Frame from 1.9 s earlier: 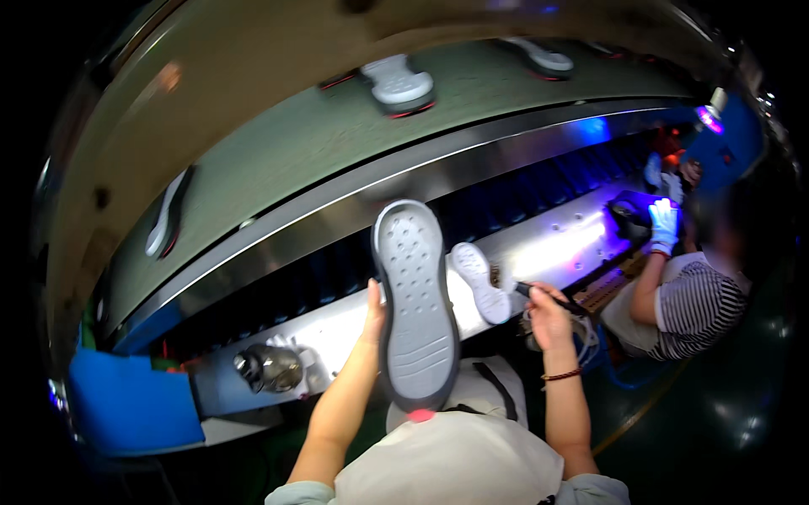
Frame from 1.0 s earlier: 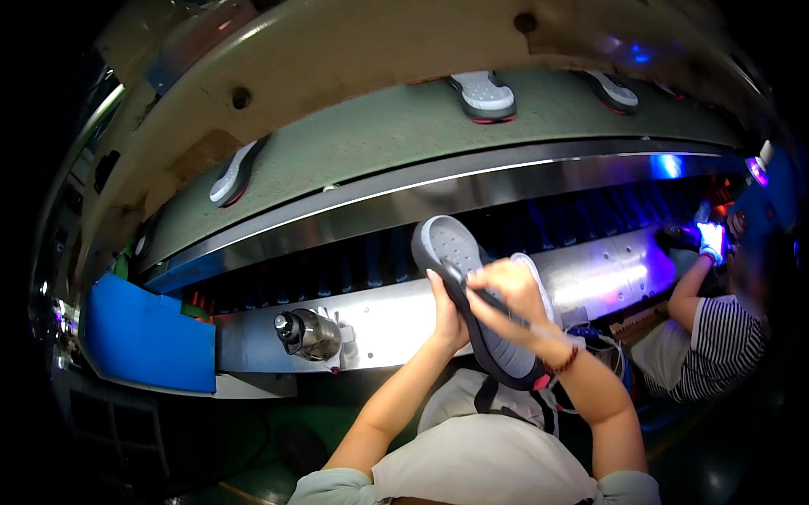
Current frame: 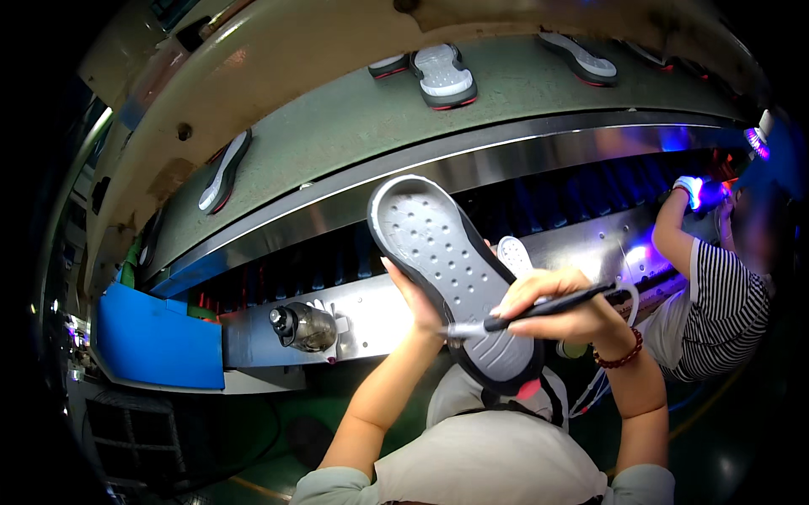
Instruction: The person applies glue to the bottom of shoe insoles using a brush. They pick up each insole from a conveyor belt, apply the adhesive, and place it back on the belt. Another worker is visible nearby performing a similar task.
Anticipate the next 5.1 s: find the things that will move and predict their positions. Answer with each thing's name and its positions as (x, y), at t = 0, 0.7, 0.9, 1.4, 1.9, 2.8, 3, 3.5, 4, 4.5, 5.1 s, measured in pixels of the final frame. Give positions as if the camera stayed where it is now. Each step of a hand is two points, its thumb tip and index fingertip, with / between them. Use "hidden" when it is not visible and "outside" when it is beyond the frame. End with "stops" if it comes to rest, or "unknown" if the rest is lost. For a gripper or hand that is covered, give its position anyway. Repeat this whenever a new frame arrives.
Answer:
black-handled glue brush: (525, 314) (563, 303) (557, 339) (562, 301) (526, 332) (545, 338) (556, 304) (578, 292) (591, 304) (541, 236) (555, 262)
gray and black shoe sole with red tip: (458, 280) (433, 249) (429, 240) (447, 218) (472, 186) (505, 191) (525, 235) (518, 276) (473, 277) (495, 274) (491, 273)
left hand: (382, 260)/(451, 228) (345, 235)/(408, 191) (339, 230)/(399, 188) (347, 208)/(420, 167) (407, 250)/(458, 218) (434, 217)/(480, 211) (458, 226)/(501, 230) (467, 262)/(496, 268) (386, 243)/(429, 245) (441, 250)/(505, 246) (436, 257)/(496, 252)
right hand: (514, 318)/(506, 301) (548, 328)/(545, 313) (554, 344)/(548, 331) (569, 302)/(561, 291) (527, 336)/(526, 320) (540, 348)/(532, 330) (555, 324)/(544, 312) (572, 317)/(559, 309) (586, 323)/(580, 306) (535, 236)/(532, 229) (541, 273)/(539, 264)

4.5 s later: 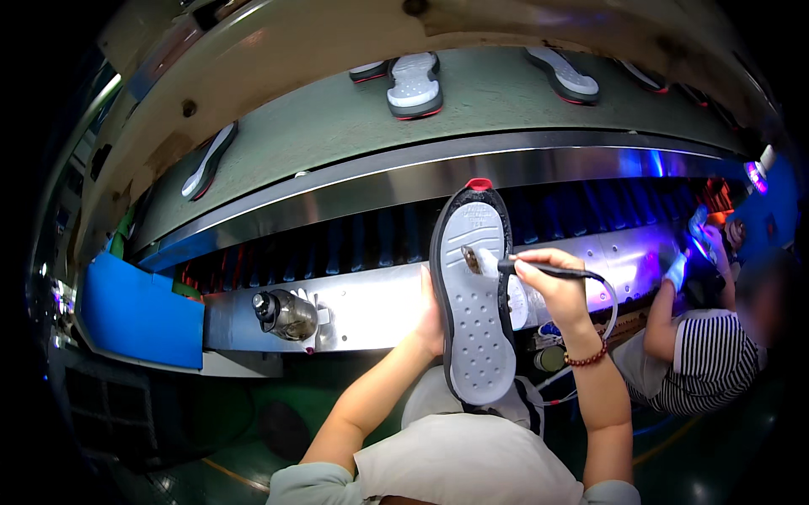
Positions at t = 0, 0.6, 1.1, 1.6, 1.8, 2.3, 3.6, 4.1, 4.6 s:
black-handled glue brush: (525, 266) (531, 299) (522, 330) (537, 330) (549, 329) (523, 363) (568, 324) (580, 338) (517, 322)
gray and black shoe sole with red tip: (474, 294) (469, 294) (452, 261) (422, 235) (424, 228) (499, 232) hidden hidden (485, 299)
left hand: (423, 264)/(488, 266) (416, 272)/(478, 273) (383, 254)/(456, 239) (348, 240)/(430, 201) (348, 233)/(431, 196) (406, 284)/(451, 261) unknown
right hand: (518, 266)/(516, 258) (516, 309)/(515, 300) (511, 344)/(505, 328) (524, 350)/(521, 334) (537, 347)/(532, 331) (520, 369)/(514, 352) (563, 346)/(556, 335) (573, 350)/(564, 339) (521, 324)/(513, 309)

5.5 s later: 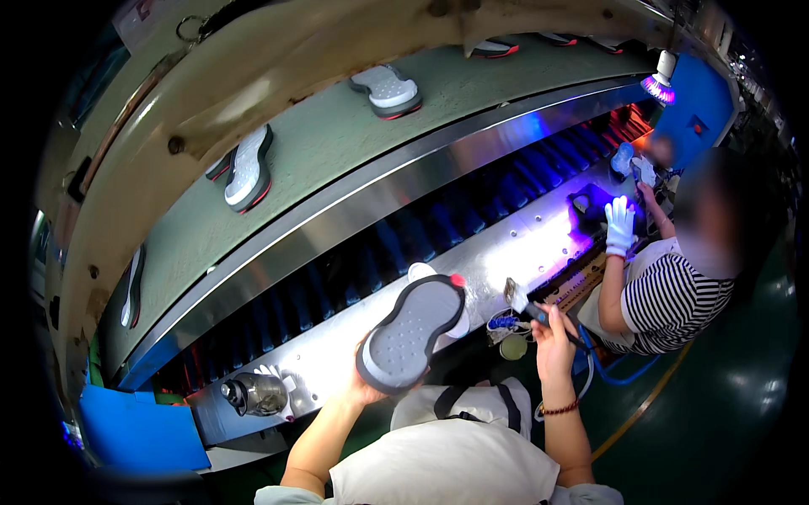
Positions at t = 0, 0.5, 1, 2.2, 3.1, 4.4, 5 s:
black-handled glue brush: (541, 317) (556, 339) (538, 330) (548, 346) (515, 330) (437, 308) (427, 378)
gray and black shoe sole with red tip: (411, 332) (451, 81) (459, 67) hidden (441, 68) stops
gray and black shoe sole with red tip: (493, 49) (493, 49) (493, 49) hidden (510, 101) (357, 338) (358, 331)
left hand: (370, 326)/(412, 330) (416, 95)/(442, 88) (486, 97)/(429, 69) (535, 73)/(514, 53) (488, 126)/(478, 124) (294, 330)/(344, 299) (306, 324)/(352, 295)
right hand: (557, 309)/(545, 306) (568, 330)/(558, 329) (551, 324)/(542, 323) (554, 341)/(546, 341) (525, 327)/(517, 322) (438, 309)/(432, 298) (405, 376)/(397, 369)

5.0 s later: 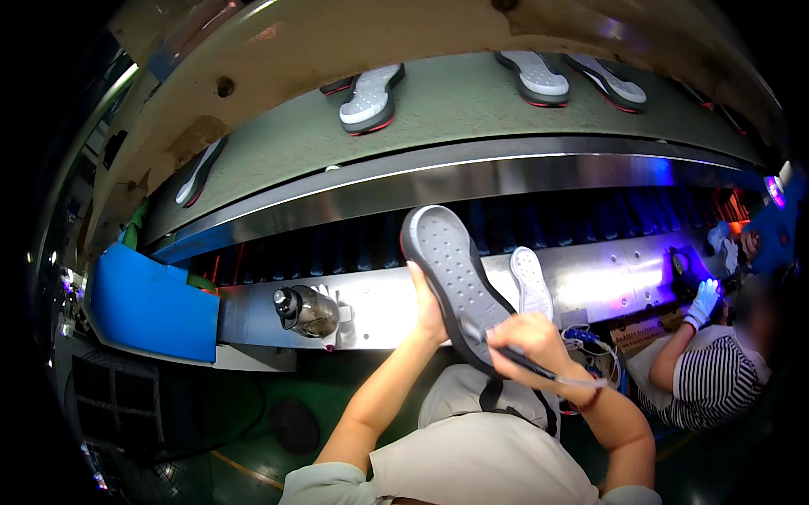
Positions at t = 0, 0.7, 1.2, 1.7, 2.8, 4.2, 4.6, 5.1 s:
black-handled glue brush: (521, 360) (551, 305) (565, 359) (569, 363) (574, 336) (588, 355) (601, 361) (588, 340)
gray and black shoe sole with red tip: (460, 290) (496, 299) (469, 262) hidden (529, 217) (559, 322) (524, 329) (499, 300)
left hand: (407, 264)/(464, 253) (413, 258)/(488, 243) (389, 236)/(468, 212) unknown
right hand: (499, 351)/(496, 342) (534, 326)/(531, 308) (556, 367)/(554, 350) (560, 374)/(558, 359) (562, 345)/(563, 331) (578, 371)/(571, 363) (590, 368)/(583, 361) (582, 351)/(583, 334)

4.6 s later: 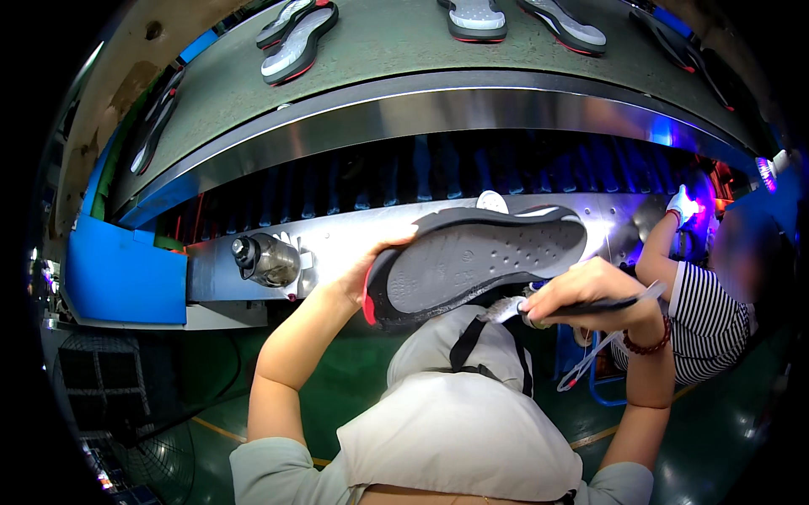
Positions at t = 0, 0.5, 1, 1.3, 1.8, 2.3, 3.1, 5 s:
black-handled glue brush: (562, 308) (546, 280) (512, 232) (510, 335) (552, 241) (548, 300) (556, 276) (613, 296)
gray and black shoe sole with red tip: (474, 265) (451, 235) (479, 249) (451, 232) (476, 226) (442, 173) (457, 144) hidden
left hand: (412, 233)/(445, 237) (395, 191)/(457, 191) (433, 194)/(490, 208) (403, 188)/(470, 197) (416, 172)/(480, 180) (358, 157)/(468, 123) (380, 153)/(471, 131) unknown
right hand: (550, 316)/(542, 307) (539, 293)/(540, 272) (498, 231)/(502, 217) (492, 331)/(490, 319) (530, 255)/(527, 236) (534, 302)/(536, 285) (555, 285)/(553, 267) (604, 306)/(600, 294)

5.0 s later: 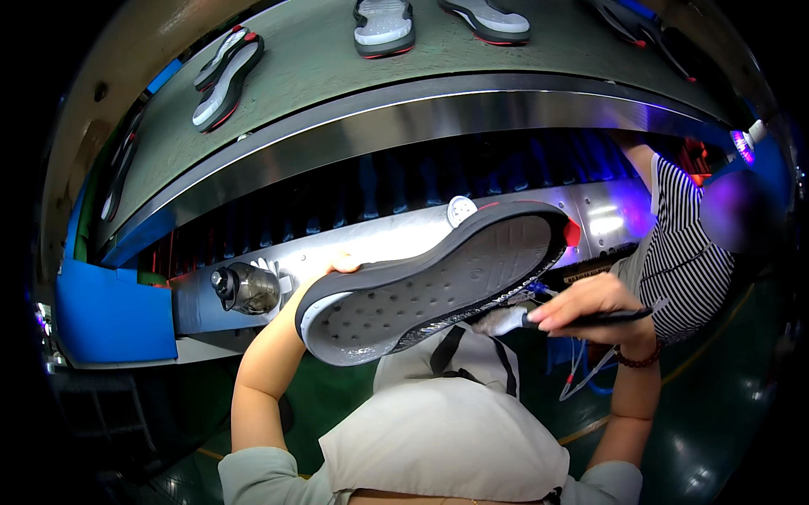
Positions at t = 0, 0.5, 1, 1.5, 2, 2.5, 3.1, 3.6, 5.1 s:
black-handled glue brush: (562, 318) (566, 276) (491, 232) (505, 219) (509, 240) (516, 265) (559, 265) (567, 260) (559, 268)
gray and black shoe sole with red tip: hidden hidden (444, 246) (431, 241) (413, 251) (379, 267) (432, 213) (590, 34) hidden
gray and black shoe sole with red tip: (619, 23) (619, 23) (619, 23) (619, 23) (619, 23) (619, 23) (619, 23) hidden (636, 83)
right hand: (553, 328)/(546, 318) (551, 289)/(540, 277) (468, 217)/(472, 242) (489, 214)/(489, 214) (498, 231)/(494, 229) (526, 257)/(515, 253) (565, 259)/(559, 257) (574, 257)/(568, 255) (568, 265)/(561, 262)

